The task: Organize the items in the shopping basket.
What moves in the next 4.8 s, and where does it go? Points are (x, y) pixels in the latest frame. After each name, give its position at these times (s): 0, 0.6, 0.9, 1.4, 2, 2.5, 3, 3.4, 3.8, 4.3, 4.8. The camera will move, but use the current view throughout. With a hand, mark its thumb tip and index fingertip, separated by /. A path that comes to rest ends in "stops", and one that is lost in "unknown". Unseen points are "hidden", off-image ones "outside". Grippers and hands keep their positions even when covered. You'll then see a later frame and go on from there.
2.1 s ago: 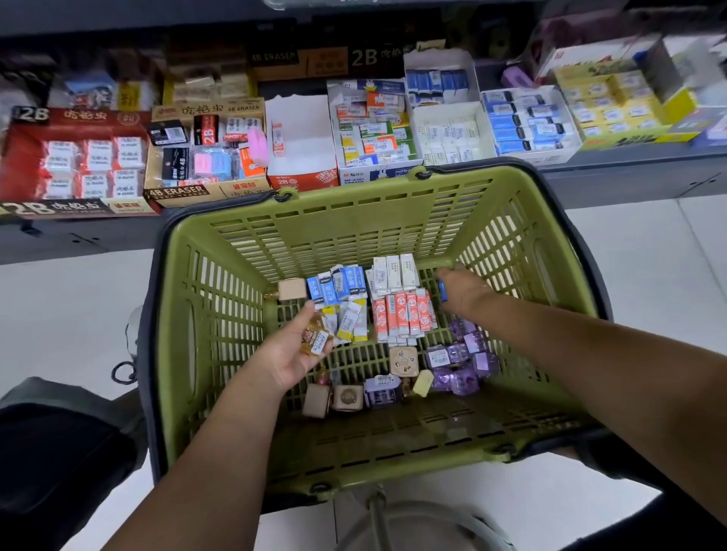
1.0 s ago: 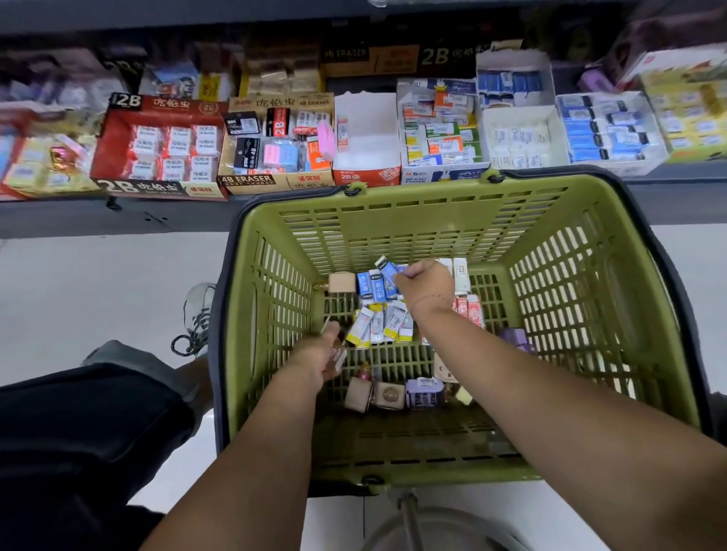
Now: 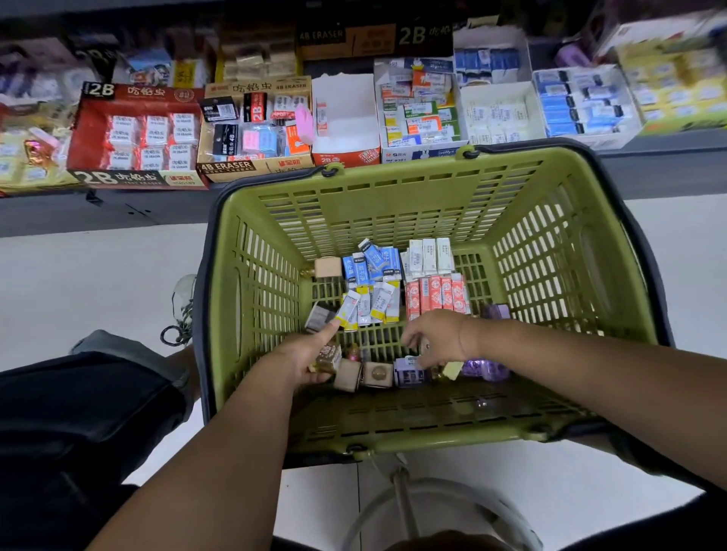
amber bottle-shaped item with yellow cap: (327, 359) (324, 360) (325, 353) (333, 327) (347, 329) (328, 333) (318, 330) (315, 325) (307, 316) (313, 314) (315, 315)
purple box with label: (410, 370) (413, 363) (414, 339) (482, 251) (478, 254) (470, 255) stops
grey translucent box: (319, 318) (319, 318) (319, 318) (319, 318) (319, 318) (322, 312) (325, 306) (321, 299) (335, 285) (503, 249) (486, 248)
left hand: (341, 317)/(331, 341) (332, 322)/(329, 349) (331, 317)/(332, 343) (328, 295)/(349, 317) (349, 301)/(360, 317) (329, 310)/(337, 320) (313, 309)/(331, 321) (305, 304)/(326, 315) (293, 294)/(316, 305) (306, 293)/(314, 301) (316, 299)/(321, 308)
right hand: (413, 366)/(402, 345) (406, 347)/(417, 351) (409, 320)/(409, 323) (483, 249)/(489, 255) (484, 263)/(485, 256) (357, 287)/(348, 276) (339, 306)/(330, 294) (325, 301)/(332, 306) (330, 283)/(338, 278) (507, 258)/(511, 258) (494, 262)/(501, 266)

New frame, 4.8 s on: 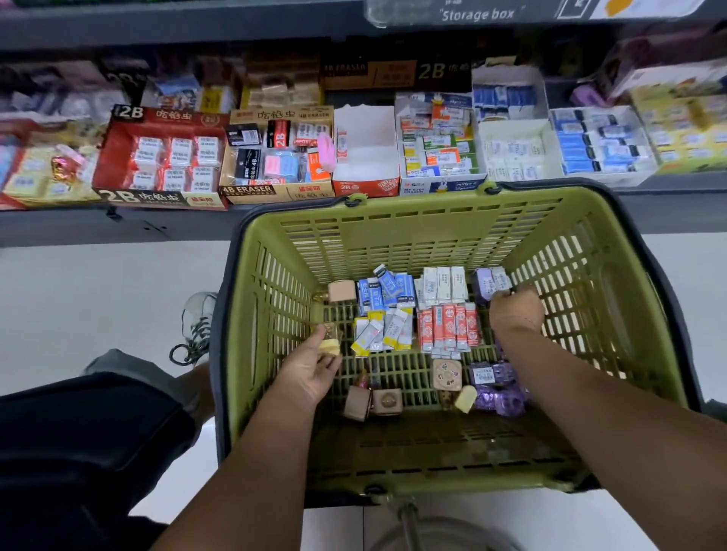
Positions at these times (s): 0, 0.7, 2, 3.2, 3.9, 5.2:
amber bottle-shaped item with yellow cap: (328, 342) (353, 369) (353, 374) (317, 406) (330, 409) (330, 409)
second amber item with yellow cap: (460, 399) (461, 400) (353, 352) (318, 405) (327, 405) (327, 405)
beige bottle-shaped item: (342, 291) (342, 291) (342, 291) (342, 291) (342, 291) (416, 360)
left hand: (329, 325)/(334, 335) (363, 369)/(345, 349) (345, 381)/(360, 360) (256, 256)/(252, 273) stops
right hand: (509, 293)/(515, 298) (471, 393)/(483, 391) (358, 357)/(356, 353) (325, 421)/(316, 382) (321, 348)/(318, 331) (430, 376)/(418, 352)

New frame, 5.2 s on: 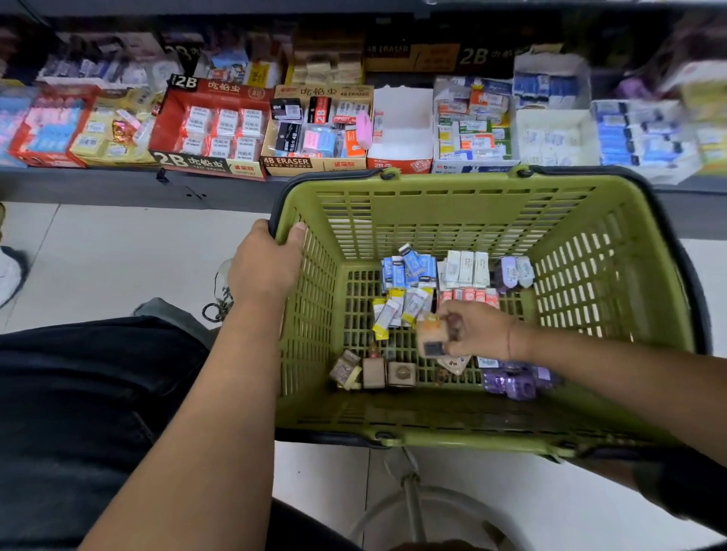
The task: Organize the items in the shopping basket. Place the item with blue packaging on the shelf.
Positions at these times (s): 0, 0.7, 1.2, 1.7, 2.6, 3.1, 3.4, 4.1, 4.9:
beige bottle-shaped item: (433, 336) (429, 363) (432, 373) (433, 378) (433, 378) (433, 378) (433, 378) hidden hidden
bunch of blue erasers: (396, 272) (396, 272) (396, 272) (396, 272) (396, 259) (374, 276) (409, 220) outside outside
left hand: (296, 219)/(285, 236) (296, 219)/(279, 230) (297, 220)/(282, 232) (417, 236)/(396, 241) (411, 268)/(393, 268) (391, 274)/(381, 276) (430, 205)/(432, 211) outside outside
right hand: (445, 352)/(435, 328) (440, 366)/(439, 356) (441, 381)/(424, 358) (434, 279)/(432, 262) (417, 291)/(407, 271) (410, 276)/(410, 263) (408, 241)/(430, 218) outside outside

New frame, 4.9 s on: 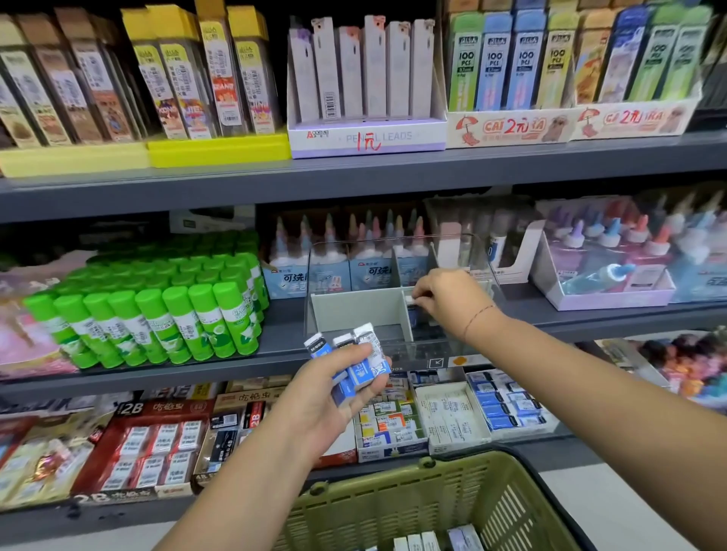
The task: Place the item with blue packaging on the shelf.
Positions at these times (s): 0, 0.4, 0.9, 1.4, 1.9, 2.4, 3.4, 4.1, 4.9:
bunch of blue erasers: (352, 359) (364, 375) (352, 372) (355, 377) (342, 382) (344, 381) (347, 386) (350, 397) (344, 395)
blue eraser with white tip: hidden (390, 357) (425, 303) hidden hidden hidden (423, 308) stops
blue eraser with white tip: hidden hidden hidden (382, 359) (424, 303) (419, 316) (430, 312) (428, 316) (425, 320)
blue eraser with white tip: hidden hidden hidden hidden hidden hidden (362, 364) (375, 362) (447, 287)
left hand: (375, 355)/(375, 352) (390, 362)/(391, 352) (372, 350)/(379, 354) (381, 358)/(385, 356) (371, 358)/(376, 362) (378, 364)/(378, 367) (377, 361)/(382, 365) (389, 364)/(387, 361) (350, 345)/(361, 362)
right hand: (415, 293)/(413, 294) (373, 342)/(373, 341) (424, 290)/(423, 286) (402, 292)/(409, 292) (430, 297)/(427, 280) (408, 305)/(414, 302) (432, 304)/(432, 297) (368, 333)/(374, 346) (446, 291)/(458, 283)

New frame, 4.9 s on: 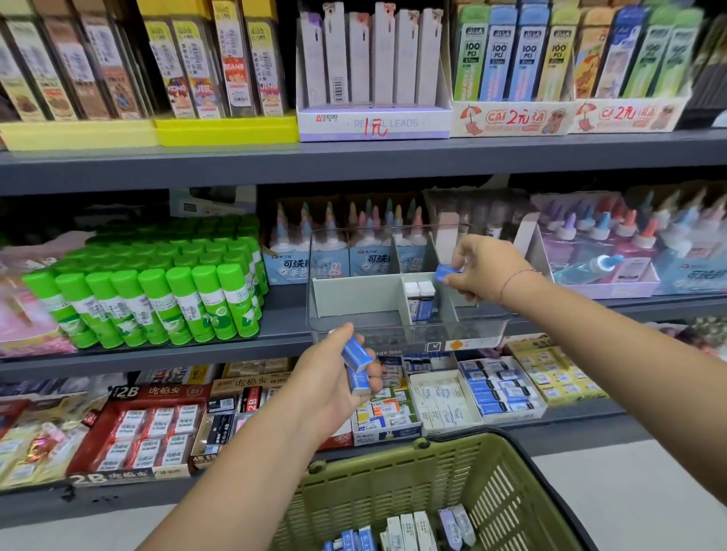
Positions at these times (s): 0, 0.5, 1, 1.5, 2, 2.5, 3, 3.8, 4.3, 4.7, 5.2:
bunch of blue erasers: (357, 361) (363, 356) (359, 356) (361, 361) (374, 350) (366, 366) (379, 341) (431, 303) (427, 304) (434, 303) (434, 303)
blue eraser with white tip: (446, 273) (439, 283) (436, 298) (436, 303) hidden hidden hidden hidden hidden hidden hidden
blue eraser with white tip: hidden hidden hidden (362, 347) (381, 333) (428, 299) (420, 307) (418, 308) (418, 308) (418, 308) hidden
left hand: (354, 326)/(364, 341) (362, 324)/(379, 336) (365, 323)/(382, 330) (366, 327)/(386, 335) (379, 326)/(392, 334) (377, 356)/(385, 342) (385, 345)/(390, 341) (389, 365)/(375, 305) (387, 366)/(376, 305) (251, 494)/(228, 449) (243, 530)/(206, 486)
right hand: (446, 277)/(458, 268) (448, 268)/(447, 270) (433, 282)/(431, 280) (423, 302)/(424, 282) (394, 293)/(390, 290) (431, 285)/(430, 279) (410, 298)/(414, 290) (432, 291)/(431, 284) (424, 290)/(432, 287) (343, 487)/(352, 466) outside/(368, 540)

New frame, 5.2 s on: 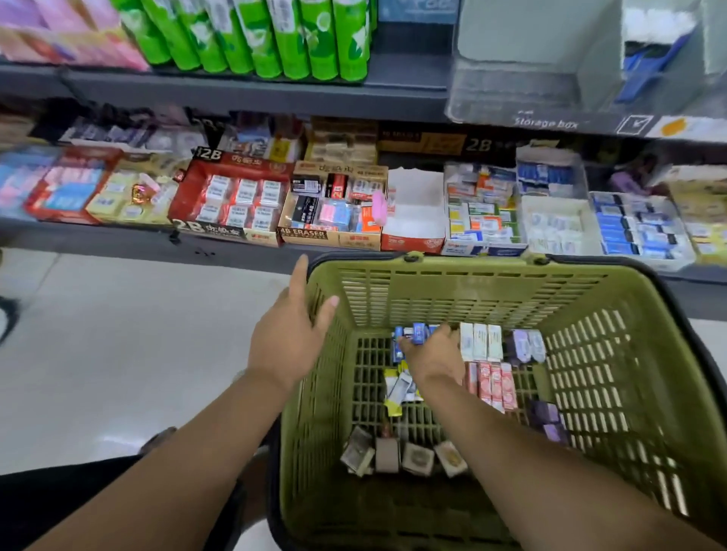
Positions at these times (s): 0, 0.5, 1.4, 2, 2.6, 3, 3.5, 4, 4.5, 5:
bunch of blue erasers: (418, 335) (418, 335) (416, 338) (423, 334) (419, 335) (413, 301) (378, 330) (366, 331) (435, 259) (560, 88)
blue eraser with white tip: hidden hidden hidden hidden hidden hidden hidden (406, 340) (428, 324) outside
left hand: (334, 294)/(298, 251) (330, 294)/(294, 250) (324, 294)/(294, 253) (325, 293)/(293, 253) (325, 296)/(294, 257) (403, 286)/(379, 280) (403, 314)/(402, 326) (388, 317)/(388, 325) (469, 251)/(475, 256) (687, 18)/(656, 56)
right hand: (399, 337)/(434, 336) (387, 334)/(427, 348) (392, 339)/(424, 351) (407, 339)/(430, 342) (403, 345)/(428, 347) (378, 318)/(384, 317) (411, 329)/(391, 331) (403, 350)/(416, 358) (424, 337)/(439, 325) outside

